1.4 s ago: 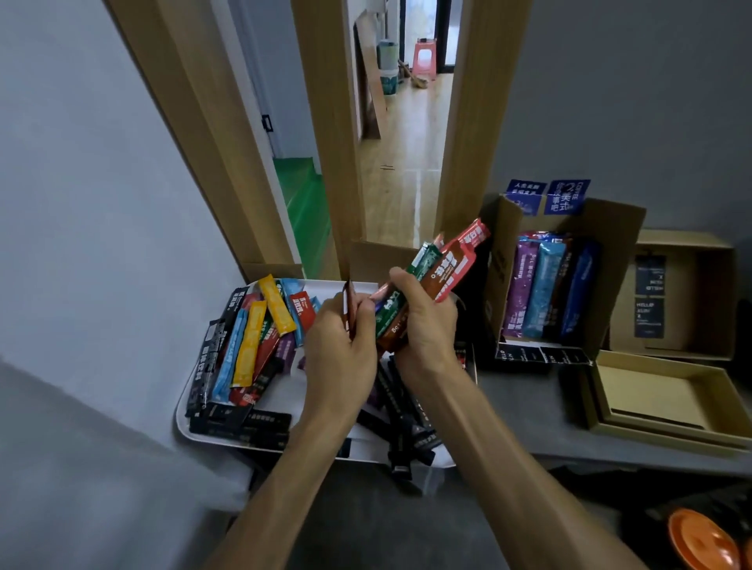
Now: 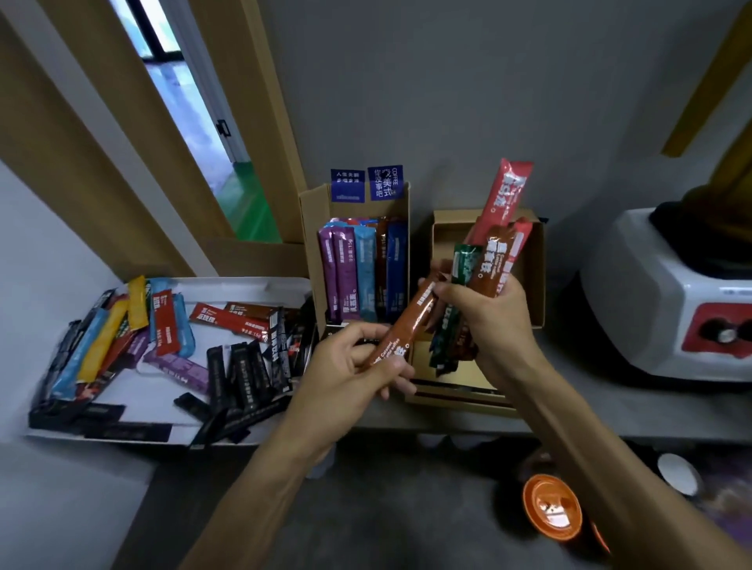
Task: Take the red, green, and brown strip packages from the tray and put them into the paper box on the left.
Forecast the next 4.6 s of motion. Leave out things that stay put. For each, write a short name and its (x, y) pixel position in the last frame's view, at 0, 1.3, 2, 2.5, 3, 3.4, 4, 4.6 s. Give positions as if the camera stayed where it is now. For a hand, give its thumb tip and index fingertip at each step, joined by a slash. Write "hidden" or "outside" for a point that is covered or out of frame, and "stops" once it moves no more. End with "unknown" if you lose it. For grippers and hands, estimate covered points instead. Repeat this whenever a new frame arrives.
brown strip package: (407, 324) (378, 254) hidden hidden hidden (371, 257) stops
green strip package: (455, 300) (456, 307) (438, 321) (407, 277) (410, 280) (366, 266) (381, 261) (381, 261)
coral red strip package: (498, 209) (476, 206) (440, 216) (464, 241) (442, 239) (455, 221) (408, 226) (226, 254)
pale pink strip package: hidden (444, 306) (447, 315) (449, 323) (454, 337) (450, 321) (430, 326) (387, 309)
blue strip package: hidden hidden hidden (448, 390) (451, 361) (453, 342) (437, 348) (382, 375)
dark red strip package: hidden hidden hidden (468, 391) (470, 382) (461, 366) (444, 375) (382, 409)
brown strip package: (485, 276) (486, 274) (460, 286) (481, 301) (476, 289) (488, 280) (466, 286) (417, 326)
coral red strip package: (512, 256) (506, 253) (475, 261) (485, 267) (494, 272) (506, 260) (486, 266) (436, 302)
left hand: (403, 359)/(398, 332) (383, 276)/(378, 261) (415, 243)/(416, 247) (377, 230)/(380, 218) (391, 259)/(404, 239) (361, 271)/(358, 274) (388, 272)/(380, 275) (307, 211)/(312, 218)
right hand: (440, 289)/(447, 264) (443, 292)/(452, 281) (417, 307)/(431, 277) (441, 304)/(431, 301) (429, 312)/(446, 297) (441, 293)/(446, 283) (421, 297)/(433, 285) (372, 320)/(389, 306)

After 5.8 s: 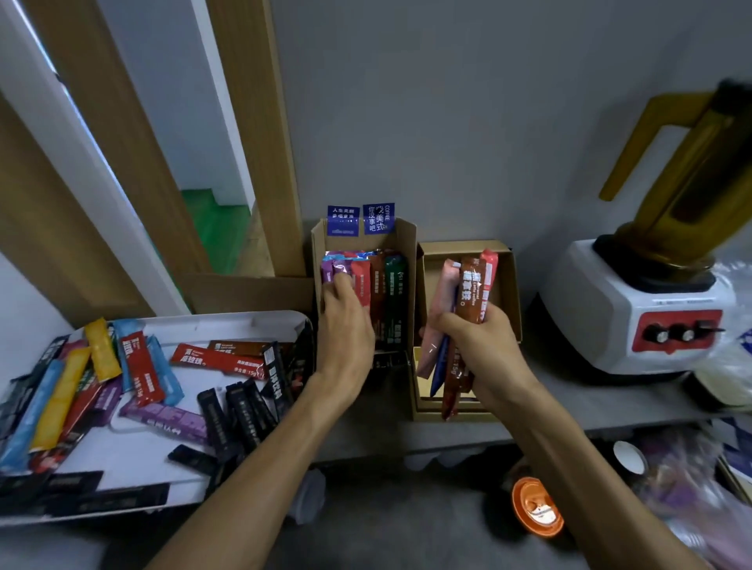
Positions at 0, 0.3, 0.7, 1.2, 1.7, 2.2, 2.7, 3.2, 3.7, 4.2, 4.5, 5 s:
pale pink strip package: (438, 317) (427, 309) (406, 297) (373, 302) (341, 307) (338, 311) (334, 302) (338, 315) (354, 298) (352, 275) (330, 306) (330, 301)
blue strip package: (441, 362) (442, 342) (448, 314) (443, 318) (437, 341) (430, 339) (416, 335) (411, 349) (423, 369) (390, 294) (370, 344) (367, 324)
dark red strip package: (451, 394) (455, 386) (453, 368) (453, 371) (451, 390) (436, 389) (423, 372) (445, 395) (436, 411) (407, 333) (401, 339) (393, 349)
brown strip package: (469, 308) (462, 303) (475, 283) (466, 287) (454, 304) (460, 306) (467, 304) (467, 319) (455, 320) (421, 237) (354, 261) (382, 256)
coral red strip package: (485, 286) (480, 277) (498, 258) (485, 261) (467, 282) (477, 283) (493, 266) (486, 293) (469, 300) (440, 213) (365, 247) (395, 241)
left hand: (368, 305)/(352, 278) (380, 307)/(373, 297) (380, 321)/(381, 325) (343, 309)/(344, 297) (360, 270)/(365, 247) (354, 270)/(348, 234) (405, 369)/(400, 362) (350, 291)/(345, 265) (354, 268)/(350, 262) (340, 327)/(331, 330) (339, 325)/(308, 319) (346, 320)/(313, 309)
right hand: (432, 319)/(437, 302) (423, 304)/(432, 290) (438, 276)/(436, 271) (426, 291)/(427, 286) (419, 312)/(418, 311) (425, 308)/(419, 311) (426, 295)/(425, 287) (435, 317)/(435, 314) (422, 337)/(420, 329) (384, 245)/(387, 248) (346, 278)/(346, 276) (357, 274)/(362, 266)

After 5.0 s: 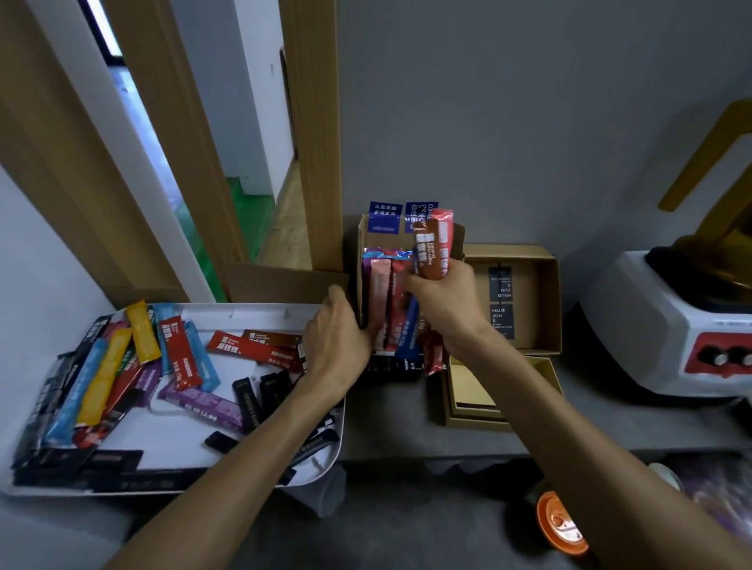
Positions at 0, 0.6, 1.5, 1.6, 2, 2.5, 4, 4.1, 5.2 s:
pale pink strip package: (377, 300) (393, 285) stops
blue strip package: (410, 326) (501, 306) (404, 310) (404, 311) (433, 269) (417, 282) stops
dark red strip package: (434, 353) (489, 350) (530, 406) (530, 409) (529, 365) (490, 337) (420, 321) (419, 324) (434, 304)
brown strip package: (428, 256) (536, 296) (562, 328) (563, 332) (588, 334) (550, 340) (502, 330) (502, 327) (446, 305)
coral red strip package: (443, 242) (554, 267) (558, 311) (557, 314) (557, 309) (557, 303) (499, 306) (498, 305) (476, 315)
left hand: (384, 320)/(352, 306) (446, 351)/(452, 341) (398, 282)/(395, 258) (396, 283)/(395, 251) (444, 325)/(421, 312) (425, 376)/(431, 337) (415, 294)/(411, 256) (413, 304)/(410, 254) (416, 250)/(418, 250)
right hand: (401, 273)/(406, 266) (490, 273)/(468, 272) (492, 321)/(491, 323) (493, 322)/(492, 328) (518, 305)/(515, 308) (498, 309)/(484, 317) (450, 324)/(454, 315) (451, 323)/(454, 314) (435, 318)/(424, 322)

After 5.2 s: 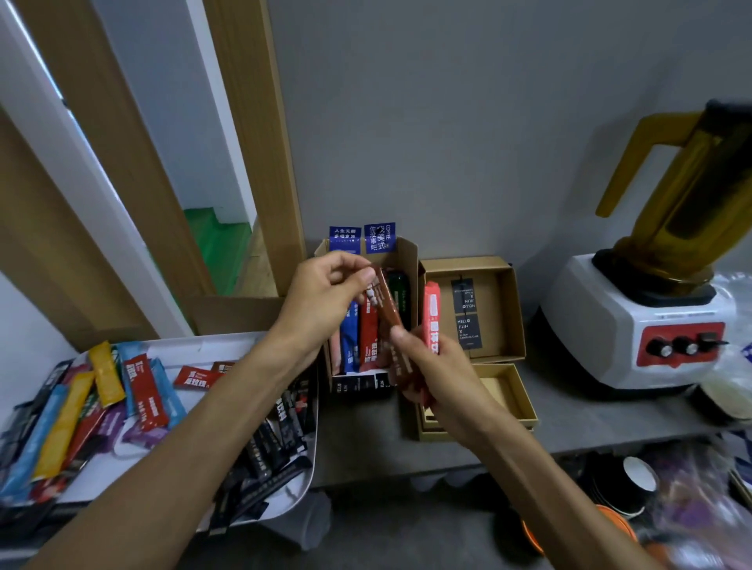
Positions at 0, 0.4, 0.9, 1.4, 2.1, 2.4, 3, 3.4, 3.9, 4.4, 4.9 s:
brown strip package: (391, 323) (385, 317) (390, 333) (381, 302) (378, 316) stops
coral red strip package: (431, 329) (444, 346) (448, 303) (462, 332) (440, 316) (428, 334) (415, 336) (416, 329) (348, 322) (342, 324) (340, 328)
left hand: (370, 271)/(372, 271) (356, 261)/(358, 270) (393, 340)/(396, 315) (389, 317)/(375, 303) (417, 352)/(419, 345) (390, 358)/(386, 331) (384, 351)/(376, 333) (385, 346)/(387, 336) (361, 280)/(357, 272) (345, 295)/(338, 270) (192, 441)/(199, 448)
right hand: (391, 335)/(385, 339) (410, 344)/(388, 335) (418, 326)/(413, 323) (457, 304)/(443, 325) (447, 313)/(437, 318) (428, 324)/(423, 323) (420, 336)/(419, 328) (436, 315)/(415, 326) (382, 381)/(381, 365) (337, 365)/(342, 352) (287, 425)/(296, 438)

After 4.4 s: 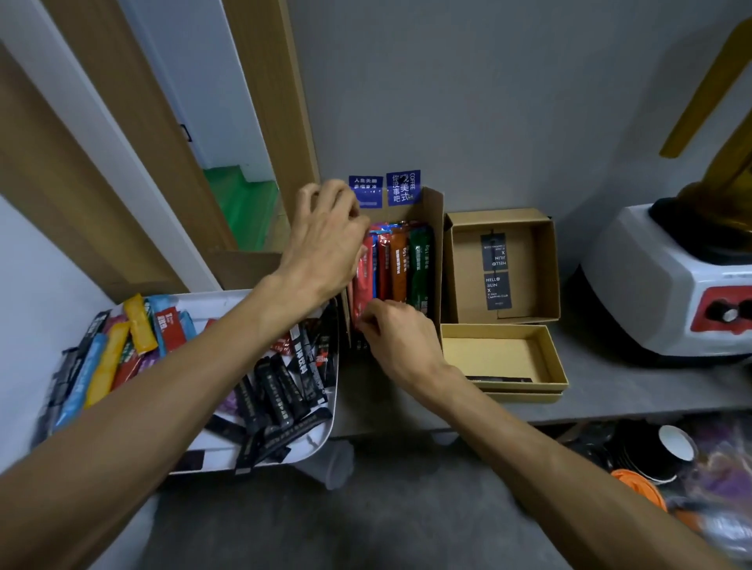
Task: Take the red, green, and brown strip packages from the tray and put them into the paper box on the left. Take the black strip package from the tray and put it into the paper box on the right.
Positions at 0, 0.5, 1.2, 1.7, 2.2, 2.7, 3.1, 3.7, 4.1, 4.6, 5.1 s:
bunch of black strip packages: (270, 397) (270, 397) (175, 362) (165, 466) (137, 402) (108, 419) (43, 426) (35, 419) (18, 401) (313, 400) (610, 334)
black strip package: hidden hidden (118, 479) (130, 435) (150, 447) (33, 453) (36, 456) (18, 469) outside (248, 408) (418, 335)
black strip package: hidden hidden hidden hidden hidden hidden hidden hidden (90, 410) (319, 371) (487, 339)
left hand: (365, 249)/(358, 223) (216, 389)/(223, 396) (175, 464)/(175, 456) (180, 423)/(177, 421) (203, 449)/(211, 423) (89, 448)/(101, 429) (70, 460)/(82, 433) (49, 473)/(72, 449) (59, 446)/(66, 427) (288, 386)/(290, 363) (443, 337)/(448, 328)
right hand: (357, 322)/(363, 309) (306, 378)/(315, 391) (264, 361)/(259, 349) (263, 446)/(256, 433) (246, 389)/(234, 384) (206, 410)/(208, 401) (144, 417)/(152, 394) (92, 405)/(125, 392) (133, 365)/(142, 365) (349, 369)/(358, 353) (531, 339)/(528, 337)

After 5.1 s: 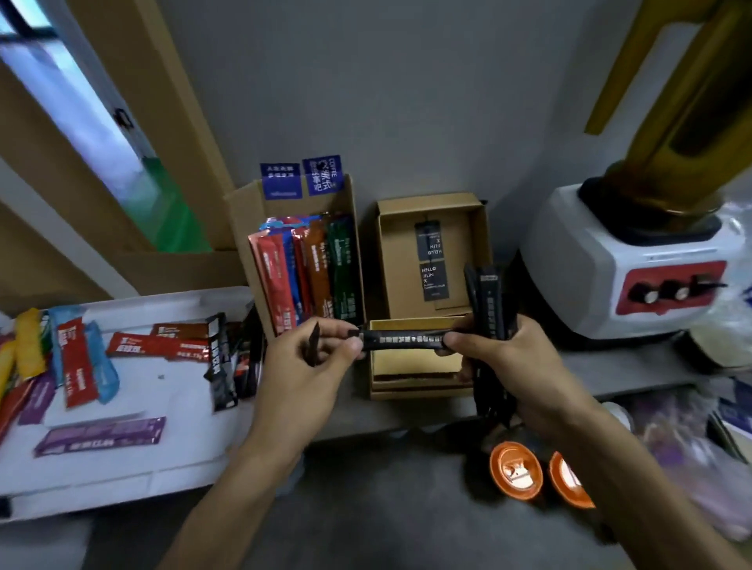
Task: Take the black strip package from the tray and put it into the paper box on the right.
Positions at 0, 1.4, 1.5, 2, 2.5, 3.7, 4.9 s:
bunch of black strip packages: (491, 341) (523, 315) (519, 302) (470, 333) (428, 353) (503, 326) (504, 326)
black strip package: (313, 344) (368, 340) (372, 332) (374, 315) (334, 334) (421, 358) (421, 358)
black strip package: (402, 340) (433, 328) (433, 326) (406, 307) hidden hidden hidden
black strip package: hidden hidden hidden hidden hidden (430, 324) (426, 351)
left hand: (355, 340)/(357, 331) (394, 337)/(386, 360) (401, 328)/(403, 330) (412, 308)/(411, 330) (320, 294)/(349, 291) (392, 335)/(391, 318) (420, 375)/(410, 368)
right hand: (447, 337)/(447, 333) (482, 311)/(481, 313) (479, 299)/(480, 300) (436, 343)/(439, 344) (447, 360)/(442, 344) (472, 327)/(478, 331) (474, 312)/(462, 311)

